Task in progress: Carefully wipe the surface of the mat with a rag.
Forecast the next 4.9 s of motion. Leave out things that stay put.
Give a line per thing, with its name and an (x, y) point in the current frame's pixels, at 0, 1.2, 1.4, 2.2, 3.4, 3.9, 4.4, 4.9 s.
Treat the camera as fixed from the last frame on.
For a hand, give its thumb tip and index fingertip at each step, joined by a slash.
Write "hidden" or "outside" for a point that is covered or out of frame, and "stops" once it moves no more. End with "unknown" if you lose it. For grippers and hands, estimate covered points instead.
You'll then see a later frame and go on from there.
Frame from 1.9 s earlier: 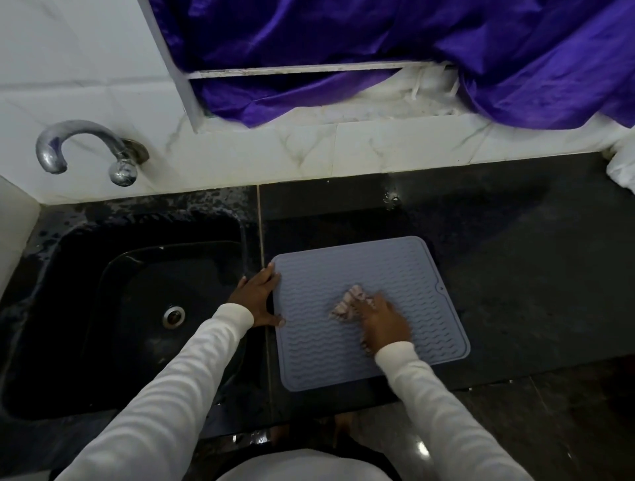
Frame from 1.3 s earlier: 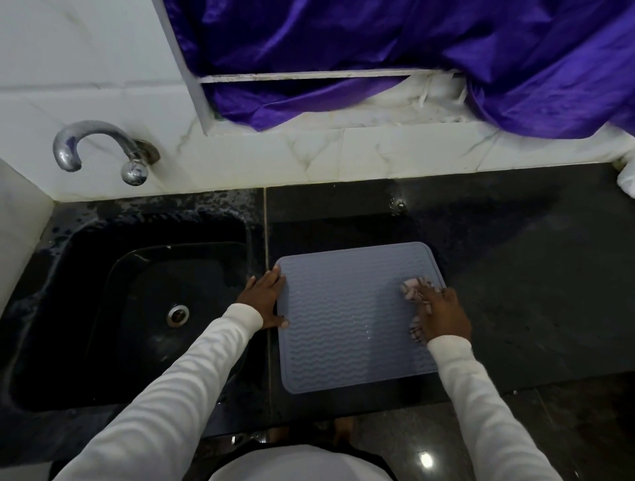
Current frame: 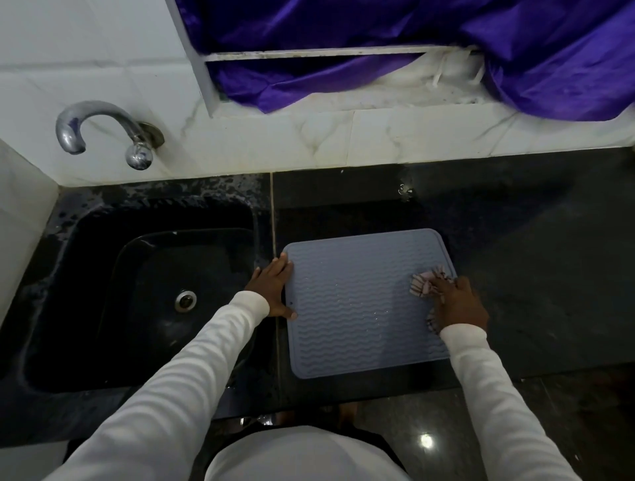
checkered rag: (431, 288) (453, 294) (430, 289) (404, 306) (370, 309) (450, 298) (303, 318) (400, 306)
right hand: (438, 296)/(433, 280) (461, 309)/(453, 291) (435, 299)/(425, 282) (416, 322)/(405, 296) (381, 321)/(372, 298) (456, 307)/(454, 292) (307, 338)/(303, 312) (403, 308)/(407, 296)

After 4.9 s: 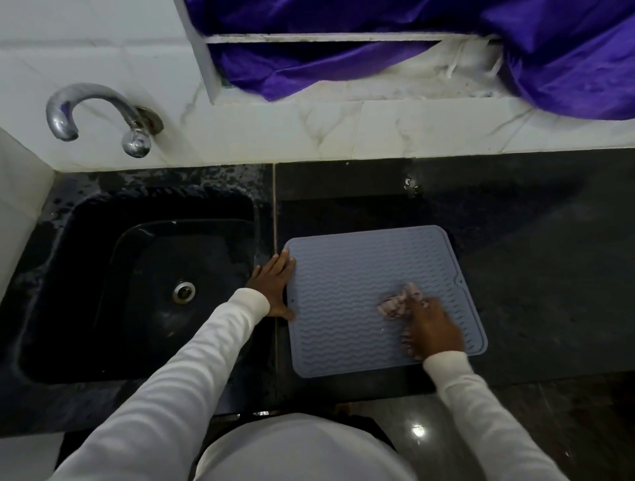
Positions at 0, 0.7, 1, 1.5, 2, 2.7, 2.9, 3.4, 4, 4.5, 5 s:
checkered rag: (403, 306) (348, 304) (316, 318) (423, 309) (436, 301) (413, 294) (439, 288) (350, 313) (424, 314) (412, 297) (376, 324)
left hand: (295, 318)/(292, 256) (298, 317)/(293, 256) (298, 318)/(292, 256) (296, 316)/(293, 256) (298, 317)/(293, 257) (299, 315)/(293, 256) (300, 315)/(293, 256) (301, 311)/(294, 257) (301, 304)/(293, 257) (308, 297)/(293, 258) (305, 297)/(292, 257)
right hand: (406, 309)/(410, 297) (357, 317)/(349, 291) (323, 350)/(316, 310) (432, 318)/(427, 298) (437, 309)/(436, 290) (415, 299)/(413, 285) (443, 303)/(441, 286) (356, 327)/(344, 306) (419, 325)/(431, 317) (410, 304)/(408, 291) (383, 338)/(375, 318)

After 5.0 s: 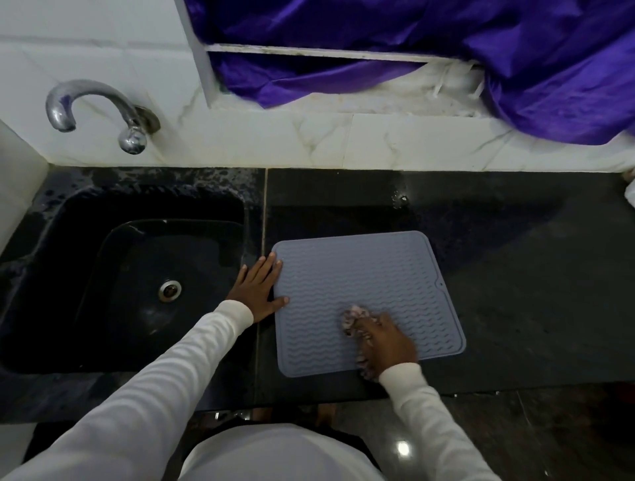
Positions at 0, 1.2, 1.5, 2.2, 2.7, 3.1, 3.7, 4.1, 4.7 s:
checkered rag: (357, 326) (318, 343) (397, 339) (283, 351) (400, 346) (415, 337) (336, 311) (433, 302) (287, 278)
right hand: (363, 341)/(356, 321) (331, 362)/(316, 346) (414, 353)/(398, 337) (299, 363)/(282, 342) (416, 353)/(404, 331) (427, 332)/(427, 319) (344, 318)/(338, 296) (433, 306)/(437, 296) (284, 283)/(282, 265)

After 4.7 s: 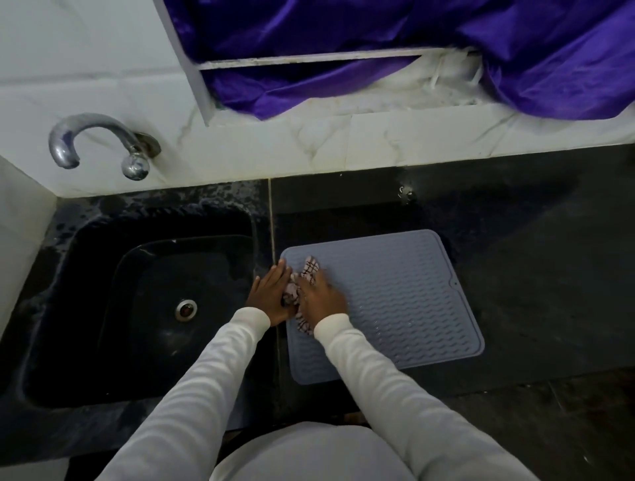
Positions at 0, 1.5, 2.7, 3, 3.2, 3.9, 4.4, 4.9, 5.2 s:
checkered rag: (302, 289) (303, 281) (301, 270) (313, 260) (369, 251) (329, 247) (327, 252) (436, 242) (406, 243)
right hand: (299, 294)/(295, 275) (306, 284)/(303, 263) (307, 267)/(309, 248) (325, 262)/(322, 249) (381, 251)/(377, 238) (338, 243)/(334, 232) (338, 251)/(334, 242) (443, 240)/(443, 232) (413, 231)/(415, 230)

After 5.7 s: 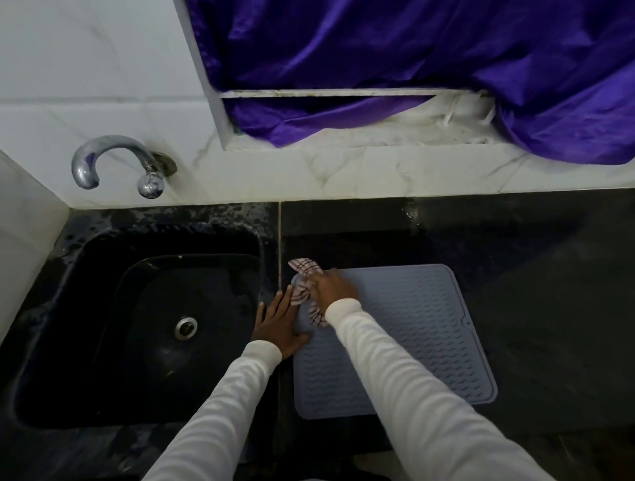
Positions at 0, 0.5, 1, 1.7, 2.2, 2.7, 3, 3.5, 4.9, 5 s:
checkered rag: (305, 287) (414, 277) (405, 282) (373, 299) (440, 299) (315, 327) (370, 327) (452, 320) (444, 327) (400, 335)
left hand: (314, 332)/(297, 290) (307, 330)/(293, 287) (312, 331)/(298, 289) (310, 333)/(299, 290) (311, 332)/(299, 290) (307, 327)/(298, 290) (302, 329)/(297, 290) (303, 330)/(298, 290) (307, 344)/(300, 291) (305, 340)/(300, 292)
right hand: (315, 284)/(314, 278) (417, 274)/(423, 271) (416, 270)/(412, 268) (385, 303)/(380, 289) (447, 302)/(451, 286) (324, 337)/(322, 314) (380, 335)/(375, 314) (459, 327)/(462, 309) (448, 324)/(452, 313) (409, 326)/(411, 309)

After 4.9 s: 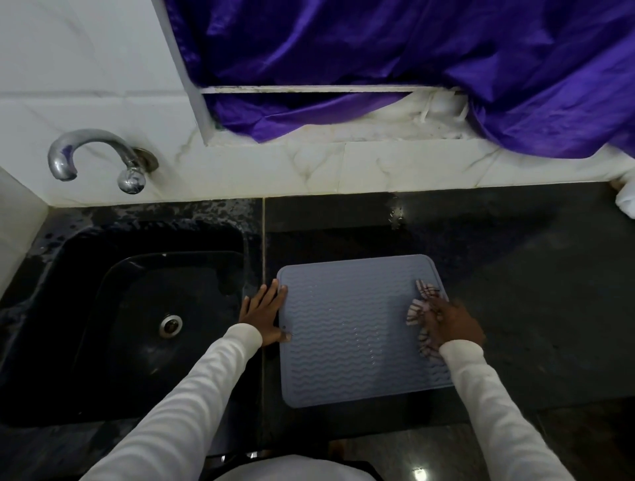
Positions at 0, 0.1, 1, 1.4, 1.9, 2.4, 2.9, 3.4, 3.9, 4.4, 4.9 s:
checkered rag: (423, 313) (381, 322) (445, 322) (349, 328) (337, 347) (446, 334) (287, 358) (447, 338) (364, 325) (351, 319) (430, 304)
right hand: (426, 311)/(430, 300) (389, 313)/(391, 297) (453, 331)/(454, 315) (355, 322)/(351, 311) (349, 361)/(342, 340) (450, 339)/(452, 329) (301, 362)/(297, 345) (454, 345)/(455, 321) (371, 324)/(370, 313) (369, 337)/(364, 313) (440, 313)/(444, 300)

